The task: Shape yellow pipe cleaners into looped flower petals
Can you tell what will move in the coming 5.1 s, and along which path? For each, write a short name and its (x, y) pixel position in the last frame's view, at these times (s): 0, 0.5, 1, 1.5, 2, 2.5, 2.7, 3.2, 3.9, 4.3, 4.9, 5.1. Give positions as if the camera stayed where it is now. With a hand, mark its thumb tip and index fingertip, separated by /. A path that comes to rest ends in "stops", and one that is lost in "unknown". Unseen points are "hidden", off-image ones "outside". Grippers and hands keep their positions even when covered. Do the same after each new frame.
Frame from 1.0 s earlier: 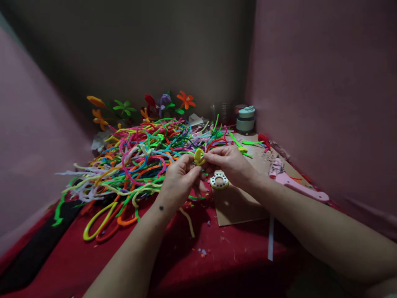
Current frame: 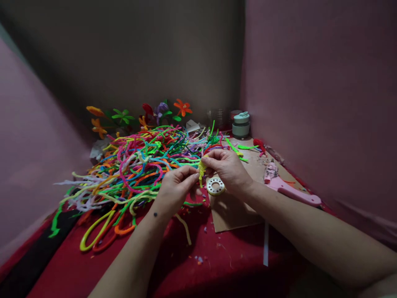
yellow pipe cleaner petal: (202, 170) (201, 166) (199, 166) (197, 164) (199, 166) (198, 169) (198, 169) (197, 171) (193, 170) (192, 174) (188, 175) (188, 180)
left hand: (202, 175)/(202, 178) (204, 174)/(204, 177) (202, 174)/(203, 175) (198, 173)/(199, 178) (199, 177)/(202, 180) (197, 178)/(199, 183) (198, 178)/(199, 178) (195, 179)/(196, 182) (196, 174)/(195, 179) (194, 174)/(195, 176) (189, 174)/(194, 172) (190, 178)/(192, 177)
right hand: (200, 157)/(207, 164) (200, 159)/(204, 164) (199, 162)/(201, 166) (196, 168)/(197, 173) (202, 177)/(200, 175) (198, 180)/(198, 178) (199, 179)/(199, 179) (201, 181)/(198, 182) (198, 180)/(196, 182) (196, 183)/(194, 182) (188, 186)/(195, 188) (189, 190)/(197, 191)

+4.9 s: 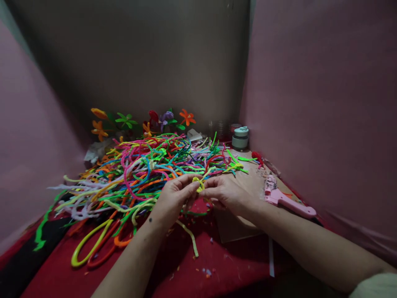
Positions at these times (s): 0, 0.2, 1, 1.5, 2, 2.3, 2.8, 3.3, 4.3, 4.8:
yellow pipe cleaner petal: (198, 184) (198, 189) (202, 189) (202, 191) (205, 173) (206, 171) (201, 181) (202, 179) (201, 186) (198, 198)
left hand: (201, 182)/(203, 180) (202, 186)/(202, 186) (201, 184)/(200, 190) (202, 184)/(199, 190) (200, 179)/(195, 182) (212, 190)/(210, 197) (210, 203)/(204, 208) (210, 201)/(206, 205) (203, 195)/(197, 196) (203, 205)/(204, 199)
right hand: (199, 194)/(205, 197) (200, 199)/(207, 199) (204, 198)/(209, 201) (203, 200)/(209, 201) (203, 183)/(211, 189) (204, 180)/(210, 186) (200, 187)/(204, 192) (200, 191)/(203, 191) (201, 200)/(207, 199) (202, 212)/(205, 211)

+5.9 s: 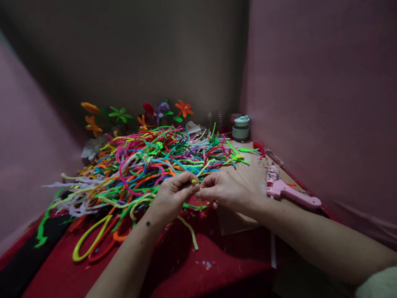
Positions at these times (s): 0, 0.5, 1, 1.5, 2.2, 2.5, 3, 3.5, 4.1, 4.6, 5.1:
yellow pipe cleaner petal: (195, 183) (202, 189) (199, 185) (198, 181) (199, 180) (204, 170) (202, 172) (202, 174) (205, 171) (207, 170) (201, 178)
left hand: (201, 186)/(198, 190) (202, 185)/(200, 188) (201, 184)/(196, 190) (199, 183)/(197, 188) (195, 172)/(195, 172) (201, 180)/(197, 191) (202, 182)/(198, 185) (202, 181)/(198, 186) (200, 186)/(199, 189) (203, 180)/(199, 185) (202, 179)/(201, 188)
right hand: (197, 196)/(203, 200) (202, 197)/(205, 199) (200, 196)/(204, 198) (200, 192)/(203, 196) (197, 187)/(207, 191) (200, 177)/(203, 182) (196, 183)/(198, 183) (196, 183)/(206, 186) (201, 184)/(203, 186) (202, 175)/(203, 176) (201, 176)/(201, 179)

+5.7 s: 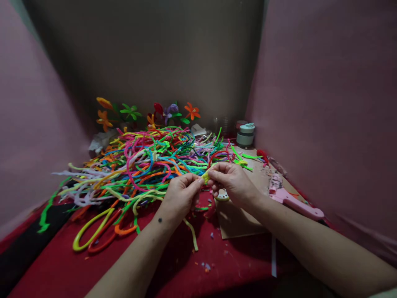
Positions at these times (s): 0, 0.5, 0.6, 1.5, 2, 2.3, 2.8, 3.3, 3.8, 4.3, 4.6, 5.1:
right hand: (208, 172)/(212, 177) (207, 180)/(205, 181) (207, 180)/(204, 181) (208, 171)/(210, 176) (204, 178)/(205, 178) (204, 179)/(205, 178) (206, 180)/(210, 176) (207, 177)/(207, 174) (208, 180)/(211, 175) (206, 175)/(209, 176) (209, 170)/(204, 171) (208, 171)/(205, 174)

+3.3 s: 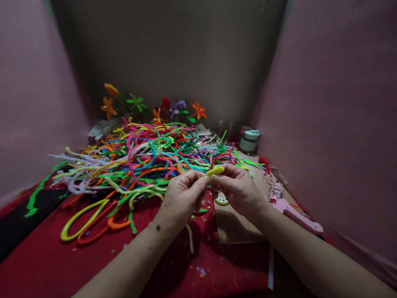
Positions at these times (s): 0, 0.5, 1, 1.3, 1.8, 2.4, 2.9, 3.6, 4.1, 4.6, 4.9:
yellow pipe cleaner petal: (215, 171) (217, 174) (215, 174) (212, 173) (212, 176) (214, 172) (212, 176) (209, 181) (205, 179) (213, 172) (212, 171)
left hand: (211, 177)/(210, 186) (213, 179)/(210, 189) (212, 180)/(209, 191) (211, 177)/(209, 186) (213, 181)/(213, 186) (211, 180)/(209, 185) (212, 180)/(210, 178) (210, 179)/(207, 183) (209, 180)/(207, 185) (206, 172)/(203, 175) (214, 181)/(208, 189)
right hand: (213, 178)/(213, 175) (215, 181)/(217, 177) (213, 176)/(215, 177) (216, 172)/(210, 172) (214, 172)/(211, 175) (209, 180)/(208, 180) (205, 185)/(207, 189) (206, 189)/(213, 197) (205, 192)/(212, 198) (210, 180)/(215, 188) (211, 179)/(211, 185)

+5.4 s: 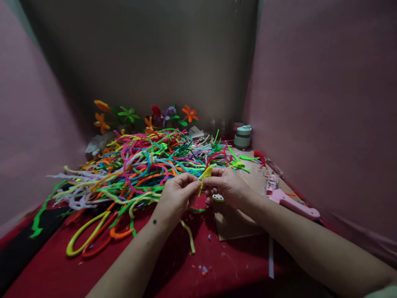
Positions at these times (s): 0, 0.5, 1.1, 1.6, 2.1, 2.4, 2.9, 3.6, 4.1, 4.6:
yellow pipe cleaner petal: (206, 174) (208, 173) (208, 175) (211, 172) (209, 172) (209, 173) (206, 175) (230, 167) (234, 162) (234, 162)
left hand: (204, 181)/(201, 187) (205, 189)/(209, 191) (205, 186)/(206, 192) (202, 183)/(203, 188) (206, 186)/(205, 197) (204, 188)/(204, 198) (205, 183)/(206, 187) (221, 171)/(221, 174) (229, 156)/(229, 159) (147, 146)/(149, 145)
right hand: (203, 184)/(203, 183) (202, 183)/(207, 186) (206, 183)/(203, 185) (205, 181)/(211, 184) (204, 182)/(204, 185) (203, 177)/(202, 181) (208, 168)/(205, 174) (189, 225)/(202, 223) (190, 212)/(201, 213) (200, 195)/(203, 204)

